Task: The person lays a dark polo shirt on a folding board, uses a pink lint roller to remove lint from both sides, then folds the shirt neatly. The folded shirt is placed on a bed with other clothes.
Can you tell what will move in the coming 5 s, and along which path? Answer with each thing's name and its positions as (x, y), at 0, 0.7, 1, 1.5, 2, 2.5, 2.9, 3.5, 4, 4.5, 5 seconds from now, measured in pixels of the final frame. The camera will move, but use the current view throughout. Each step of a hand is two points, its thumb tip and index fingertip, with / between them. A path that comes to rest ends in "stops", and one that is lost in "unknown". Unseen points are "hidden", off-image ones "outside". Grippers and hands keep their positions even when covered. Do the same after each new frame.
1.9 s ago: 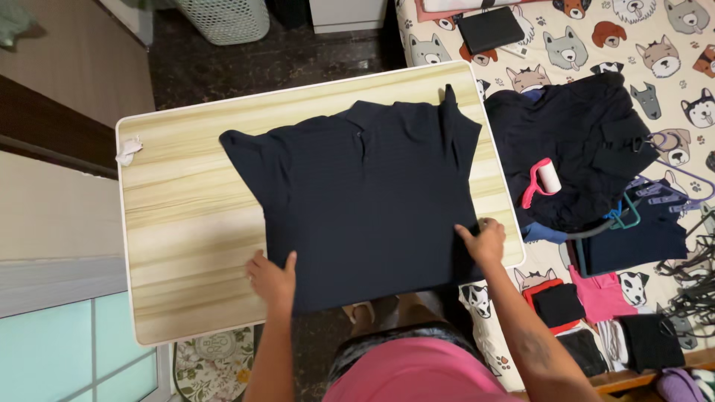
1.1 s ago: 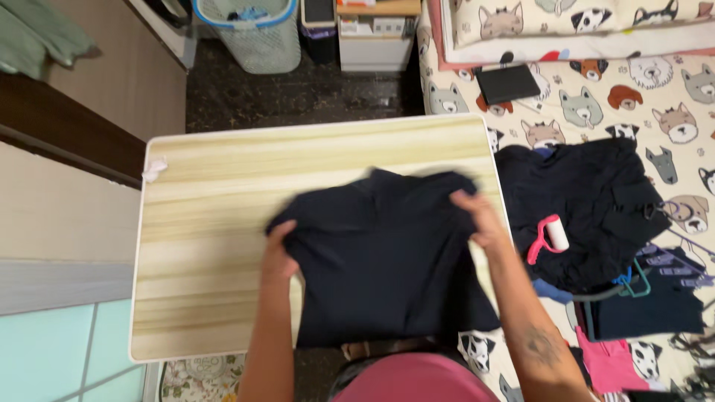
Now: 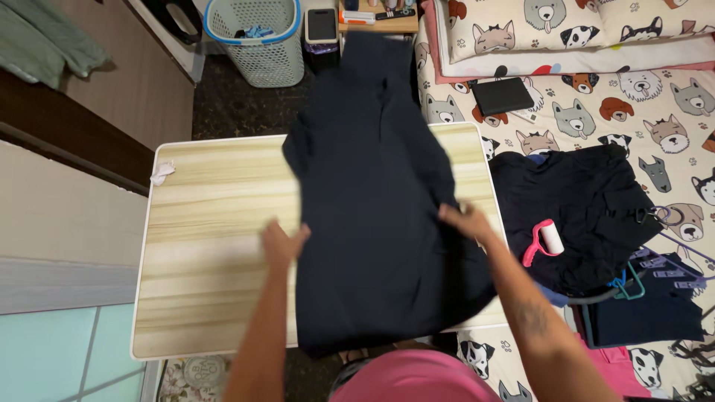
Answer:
dark polo shirt: (374, 212) (380, 234) (386, 242) (380, 240) (377, 244) (372, 245) (343, 240) (352, 240) (345, 244) (345, 243) (331, 242)
pink lint roller: (543, 240) (543, 240) (543, 240) (549, 234) (491, 192) (325, 245) (335, 250) (305, 227) (280, 189) (244, 225) (237, 264)
left hand: (307, 228)/(273, 220) (306, 335)/(296, 336) (321, 357)/(307, 351) (396, 310)/(385, 258) (318, 252)/(293, 246) (244, 245)/(240, 245) (242, 244)/(223, 235) (245, 283)/(234, 283) (209, 256)/(215, 262) (215, 268)/(220, 279) (206, 272)/(214, 275)
right hand: (439, 210)/(457, 198) (487, 319)/(492, 310) (497, 347)/(509, 340) (517, 247)/(533, 252) (503, 231)/(492, 226) (358, 280)/(346, 272) (345, 269)/(348, 272) (322, 237)/(335, 235) (284, 191)/(294, 187) (252, 224)/(261, 217) (246, 265)/(256, 253)

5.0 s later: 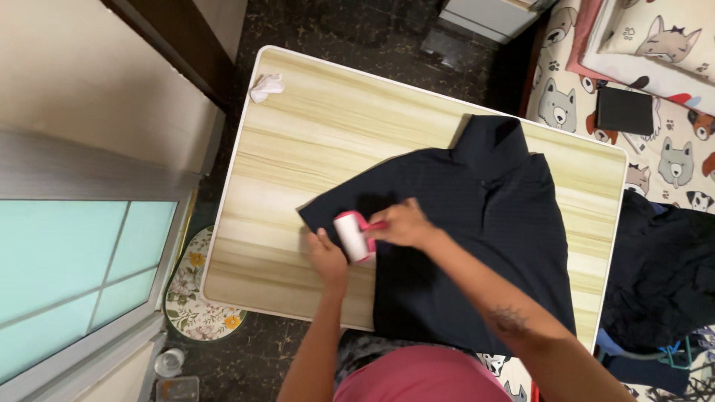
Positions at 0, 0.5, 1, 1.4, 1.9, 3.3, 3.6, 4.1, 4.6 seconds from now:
dark polo shirt: (471, 248) (473, 251) (480, 254) (477, 264) (490, 268) (461, 254) (456, 257) (501, 258) (509, 254)
pink lint roller: (360, 233) (373, 228) (462, 191) (502, 202) (512, 230) (530, 319) stops
left hand: (322, 229)/(323, 231) (320, 221)/(320, 227) (351, 220)/(335, 207) (406, 258)/(389, 205) (464, 274)/(459, 220) (486, 251)/(481, 239) (498, 255)/(492, 240) (490, 238)/(474, 203) (561, 194)/(569, 179)
right hand: (371, 239)/(377, 226) (386, 236)/(389, 227) (470, 195)/(483, 185) (508, 205)/(521, 202) (522, 250)/(529, 241) (551, 247)/(553, 229) (507, 241)/(509, 219) (635, 230)/(651, 240) (615, 253)/(623, 263)

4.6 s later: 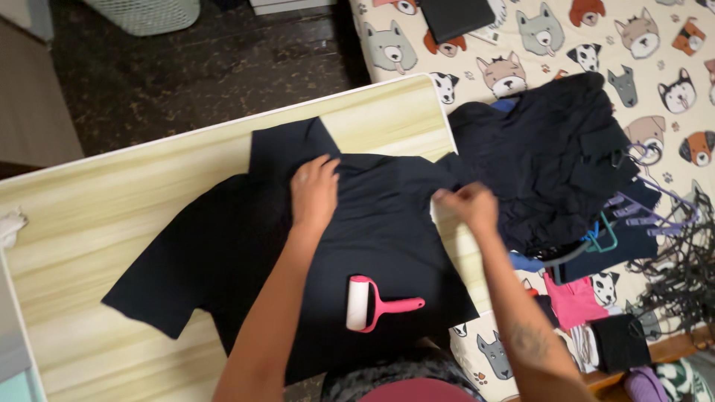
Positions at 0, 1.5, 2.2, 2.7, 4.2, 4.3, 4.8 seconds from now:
dark polo shirt: (330, 257) (337, 254) (333, 255) (331, 259) (326, 266) (328, 267) (320, 270)
pink lint roller: (372, 305) (374, 303) (456, 149) (419, 179) (351, 231) (403, 204) (369, 176)
left hand: (337, 178)/(334, 162) (284, 177)/(272, 176) (377, 224)/(345, 177) (362, 229)/(342, 172) (331, 279)/(299, 220) (332, 280)/(300, 220) (346, 272)/(318, 209)
right hand: (438, 197)/(460, 198) (391, 318)/(388, 292) (444, 165)/(454, 168) (425, 187)/(435, 189) (358, 232)/(361, 225) (407, 205)/(415, 196) (374, 178)/(380, 166)

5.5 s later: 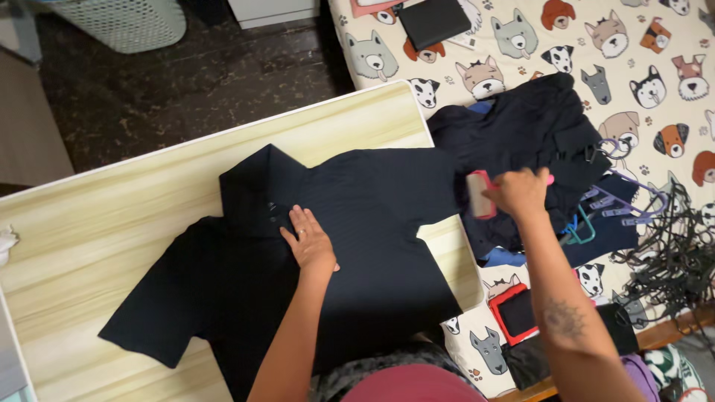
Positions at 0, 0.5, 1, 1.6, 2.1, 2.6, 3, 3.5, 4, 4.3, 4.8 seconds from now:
dark polo shirt: (318, 268) (325, 271) (319, 264) (312, 230) (318, 229) (330, 245) (321, 239) (316, 247) (326, 239) stops
pink lint roller: (488, 192) (454, 177) (357, 164) (369, 90) (247, 247) (425, 210) (275, 286) (378, 246) (257, 325) (341, 290) (279, 338)
left hand: (335, 269)/(303, 210) (337, 271)/(307, 211) (211, 254)/(180, 245) (177, 177)/(170, 175) (256, 291)/(219, 255) (266, 320)/(222, 273) (274, 335)/(227, 294) (275, 341)/(218, 306) (259, 365)/(223, 312) (257, 371)/(217, 316) (261, 374)/(233, 314)
right hand: (476, 193)/(489, 183) (454, 178)/(468, 172) (367, 173)/(372, 150) (381, 99)/(388, 89) (250, 244)/(251, 245) (423, 209)/(435, 196) (285, 290)/(280, 273) (385, 246)/(380, 231) (267, 329)/(266, 316) (355, 291)/(355, 275) (293, 340)/(291, 329)

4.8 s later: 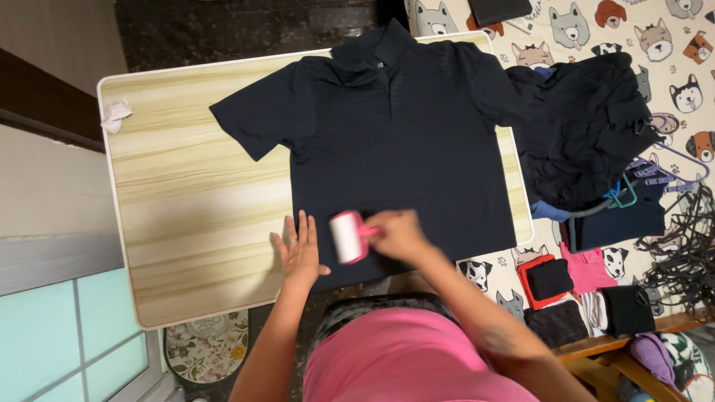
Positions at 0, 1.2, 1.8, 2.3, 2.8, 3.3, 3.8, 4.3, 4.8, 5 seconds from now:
dark polo shirt: (397, 165) (385, 158) (381, 157) (376, 167) (375, 162) (375, 164) (376, 163) (379, 159) stops
pink lint roller: (355, 236) (444, 80) (334, 161) (499, 145) (347, 205) (356, 220) (454, 209) (411, 235) (354, 224) (431, 205)
left hand: (326, 275)/(307, 218) (335, 157)/(307, 131) (331, 218)/(295, 176) (320, 236)/(289, 189) (316, 262)/(284, 210) (314, 279)/(284, 228) (313, 276)/(287, 226) (315, 282)/(291, 231) (335, 266)/(319, 209) (331, 265)/(318, 207)
right hand: (368, 239)/(367, 229) (456, 95)/(462, 92) (344, 167)/(343, 159) (498, 149)/(505, 138) (357, 208)/(360, 195) (372, 228)/(370, 216) (446, 219)/(452, 205) (418, 240)/(428, 226) (366, 229)/(370, 218) (438, 211)/(445, 198)

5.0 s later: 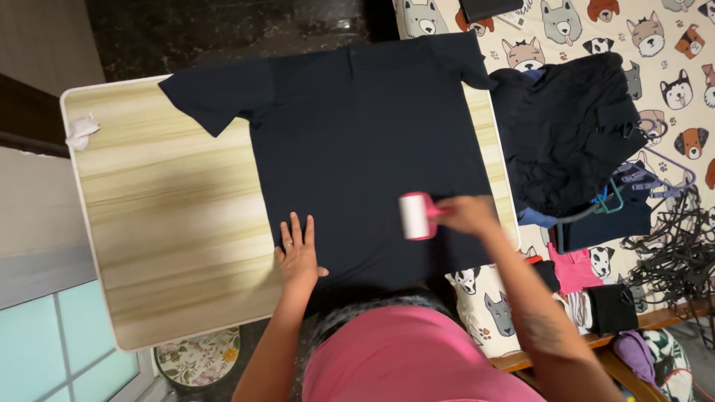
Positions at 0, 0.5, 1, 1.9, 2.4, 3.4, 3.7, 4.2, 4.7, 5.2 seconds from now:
dark polo shirt: (369, 165) (374, 163) (374, 161) (377, 142) (384, 131) (366, 149) (386, 148) (385, 150) (385, 151) (364, 139)
pink lint roller: (423, 214) (415, 188) (431, 154) (463, 76) (459, 107) (475, 240) (448, 184) (457, 196) (435, 256) (448, 277)
left hand: (323, 276)/(309, 217) (379, 244)/(363, 188) (378, 243)/(360, 184) (351, 147)/(326, 125) (451, 81)/(457, 74) (435, 164)/(444, 143) (412, 182)/(413, 162) (409, 201)/(400, 176) (400, 224)/(392, 203) (393, 189)/(390, 172)
right hand: (430, 221)/(438, 207) (422, 195)/(427, 183) (444, 160)/(447, 148) (459, 91)/(462, 100) (463, 127)/(472, 114) (483, 253)/(482, 251) (446, 203)/(454, 193) (452, 219)/(459, 211) (427, 276)/(429, 272) (435, 299)/(433, 297)

